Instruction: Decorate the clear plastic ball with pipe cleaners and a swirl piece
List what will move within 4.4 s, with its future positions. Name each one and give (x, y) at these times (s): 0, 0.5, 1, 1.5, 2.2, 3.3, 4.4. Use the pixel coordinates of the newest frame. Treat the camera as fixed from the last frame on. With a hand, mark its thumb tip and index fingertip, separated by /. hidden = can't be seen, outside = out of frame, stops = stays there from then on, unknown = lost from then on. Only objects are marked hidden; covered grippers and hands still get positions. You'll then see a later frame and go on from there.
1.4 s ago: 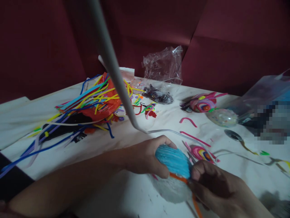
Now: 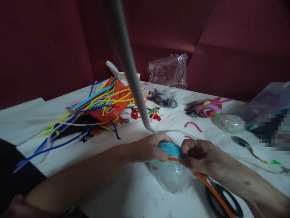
orange pipe cleaner: (202, 178) (201, 173) (200, 175) (199, 175) (198, 175) (198, 178) (228, 183)
left hand: (167, 161)/(174, 146) (164, 163)/(177, 147) (165, 166)/(176, 151) (166, 166)/(178, 148) (167, 165)/(180, 147) (172, 167)/(179, 148) (178, 170)/(188, 151)
right hand: (184, 164)/(185, 160) (181, 159)/(183, 155) (178, 162)/(182, 157) (178, 162)/(184, 157) (179, 161)/(188, 159) (183, 163)/(189, 161) (182, 153)/(185, 151)

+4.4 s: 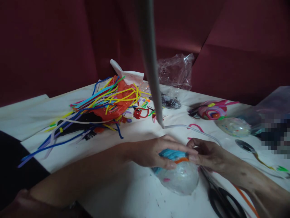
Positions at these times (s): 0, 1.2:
orange pipe cleaner: (237, 188) (221, 182)
left hand: (184, 172)/(193, 153) (181, 184)/(190, 158)
right hand: (187, 154)/(189, 153) (184, 143)/(184, 147)

